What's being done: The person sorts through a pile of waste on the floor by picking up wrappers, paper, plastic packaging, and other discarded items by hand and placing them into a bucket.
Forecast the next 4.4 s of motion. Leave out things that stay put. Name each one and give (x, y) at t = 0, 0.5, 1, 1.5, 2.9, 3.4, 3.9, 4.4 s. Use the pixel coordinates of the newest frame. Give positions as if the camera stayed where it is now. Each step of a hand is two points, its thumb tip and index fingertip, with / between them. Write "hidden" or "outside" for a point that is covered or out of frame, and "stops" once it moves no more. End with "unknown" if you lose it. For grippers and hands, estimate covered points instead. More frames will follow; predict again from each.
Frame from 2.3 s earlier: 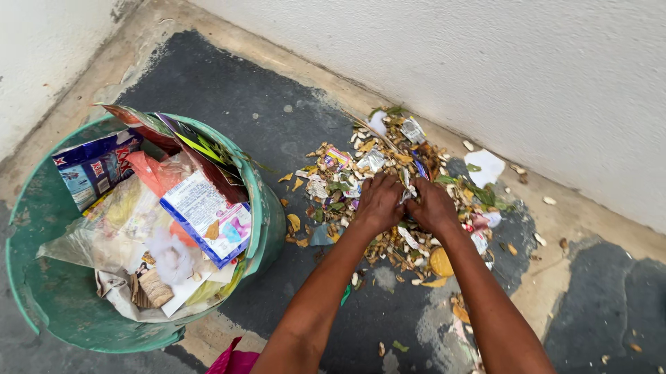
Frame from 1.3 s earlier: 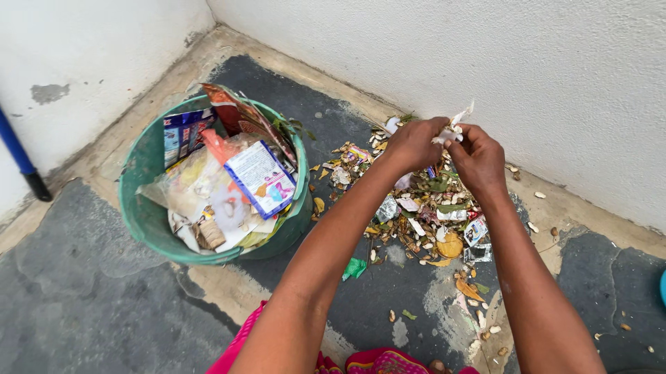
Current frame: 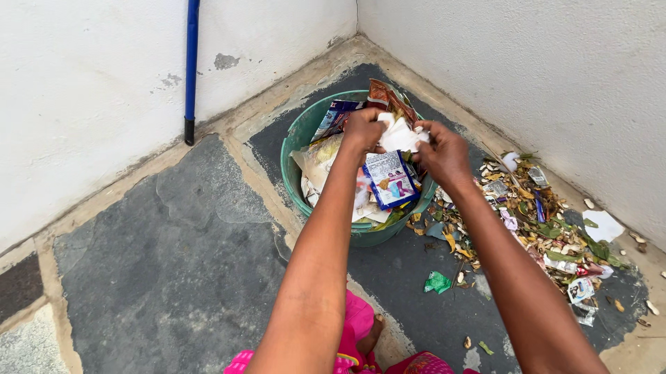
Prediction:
crumpled white paper: (401, 135) (370, 154) stops
left hand: (389, 125)/(392, 121) (359, 144)/(362, 140) (347, 158)/(345, 136) (361, 172)/(371, 142) (471, 123)/(494, 82) (510, 181)/(539, 151) (509, 214)/(526, 193) (490, 236)/(497, 223)
right hand: (419, 146)/(414, 128) (379, 162)/(372, 146) (380, 178)/(386, 146) (377, 191)/(375, 156) (513, 139)/(511, 116) (560, 187)/(561, 167) (545, 221)/(542, 205) (517, 228)/(511, 210)

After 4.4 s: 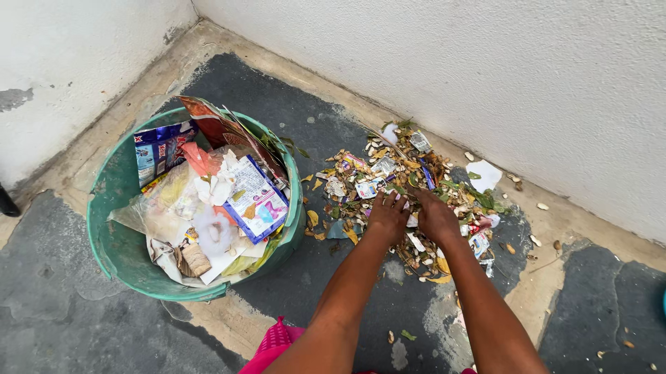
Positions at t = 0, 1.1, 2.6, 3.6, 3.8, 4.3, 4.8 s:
dark brown wrapper: hidden (413, 201) (395, 158) (225, 158) (218, 174) (215, 206) (207, 216)
left hand: (402, 225)/(407, 207) (398, 202)/(401, 198) (377, 143)/(380, 130) (210, 131)/(215, 123) (211, 152)/(216, 144) (215, 178)/(213, 183) (187, 188)/(190, 178)
right hand: (426, 210)/(417, 191) (418, 210)/(425, 197) (402, 162)/(394, 151) (228, 164)/(224, 136) (214, 189)/(218, 144) (211, 216)/(209, 195) (222, 222)/(216, 196)

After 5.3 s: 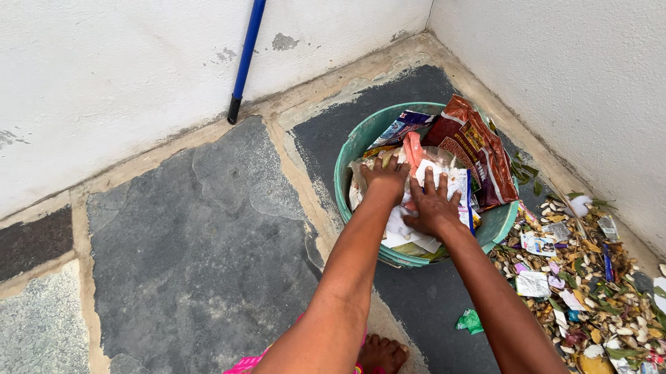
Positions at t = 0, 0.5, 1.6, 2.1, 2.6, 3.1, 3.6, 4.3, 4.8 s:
silver foil wrapper: hidden hidden hidden hidden hidden hidden hidden (577, 262) outside
left hand: (398, 200)/(407, 163) (404, 197)/(407, 171) (396, 198)/(402, 171) (470, 142)/(466, 138) (624, 174)/(617, 161) (555, 259)/(543, 249) (529, 275)/(525, 256) (575, 259)/(574, 260) (655, 193)/(654, 189)
right hand: (404, 221)/(412, 176) (405, 222)/(410, 184) (406, 222)/(409, 192) (486, 167)/(494, 136) (626, 188)/(638, 161) (567, 271)/(564, 257) (523, 290)/(518, 277) (575, 265)/(563, 258) (652, 221)/(661, 197)

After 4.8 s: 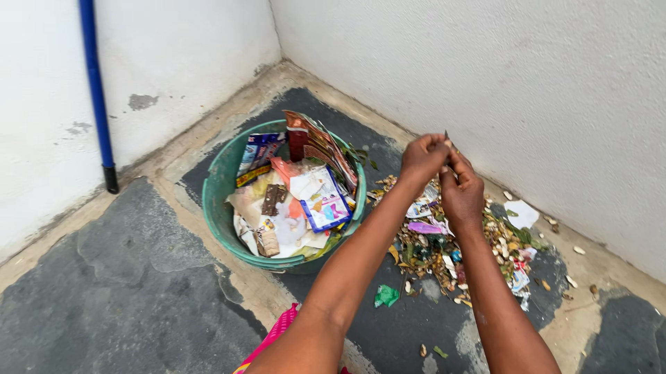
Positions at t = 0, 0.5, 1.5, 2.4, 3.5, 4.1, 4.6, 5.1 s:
silver foil wrapper: (446, 149) (352, 150) (319, 195) (305, 198) stops
small white printed sachet: (419, 208) (419, 208) (419, 208) (419, 208) (407, 208) (410, 208) (419, 202) (438, 172)
left hand: (449, 147)/(450, 144) (363, 119)/(355, 133) (302, 174)/(302, 175) (426, 148)/(420, 151) (398, 207)/(394, 210) (403, 203)/(399, 210) (408, 191)/(408, 201) (429, 159)/(432, 164)
right hand: (444, 169)/(444, 149) (355, 172)/(357, 145) (323, 206)/(326, 185) (419, 168)/(415, 155) (423, 209)/(423, 201) (412, 215)/(415, 203) (428, 207)/(432, 195) (444, 176)/(448, 163)

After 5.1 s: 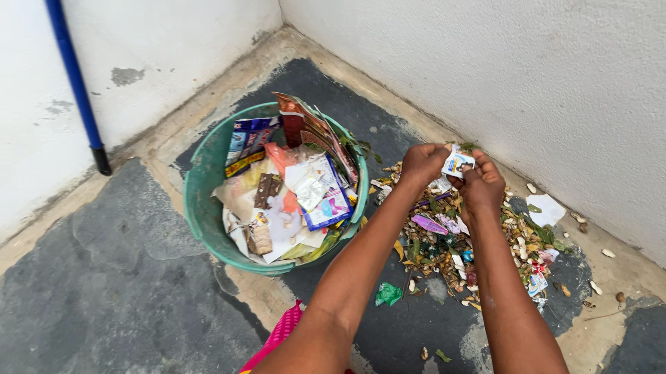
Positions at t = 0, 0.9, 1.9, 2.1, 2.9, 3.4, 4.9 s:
small white printed sachet: (458, 163) (311, 133) (282, 193) stops
left hand: (449, 149)/(452, 153) (303, 109)/(305, 121) (279, 151)/(278, 159) (296, 105)/(295, 122) (465, 153)/(461, 162) (436, 201)/(432, 203) (479, 185)/(477, 179)
right hand: (464, 168)/(469, 153) (333, 143)/(341, 115) (297, 196)/(304, 175) (301, 183)/(307, 160) (456, 174)/(455, 160) (439, 226)/(434, 226) (493, 178)/(498, 173)

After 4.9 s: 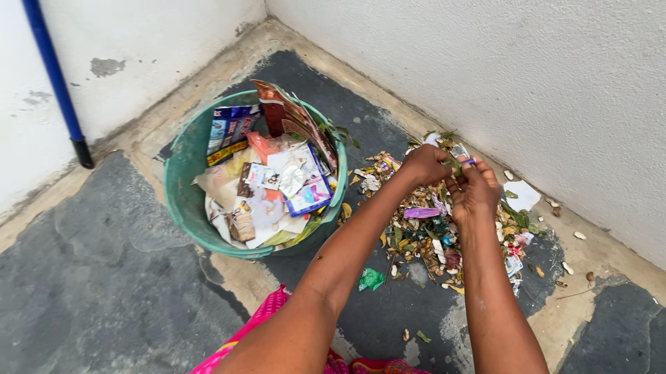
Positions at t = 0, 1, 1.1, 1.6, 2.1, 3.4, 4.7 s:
purple pen: (458, 166) (383, 139) (371, 138) (311, 143) (279, 178) hidden (253, 207)
left hand: (453, 171)/(452, 166) (366, 142)/(379, 139) (352, 140)/(366, 137) (298, 151)/(308, 148) (270, 188)/(273, 183) (320, 130)/(314, 133) (411, 211)/(408, 207)
right hand: (465, 164)/(470, 159) (400, 138)/(412, 125) (386, 139)/(398, 125) (323, 141)/(330, 126) (286, 177)/(286, 161) (316, 159)/(307, 150) (416, 214)/(416, 202)

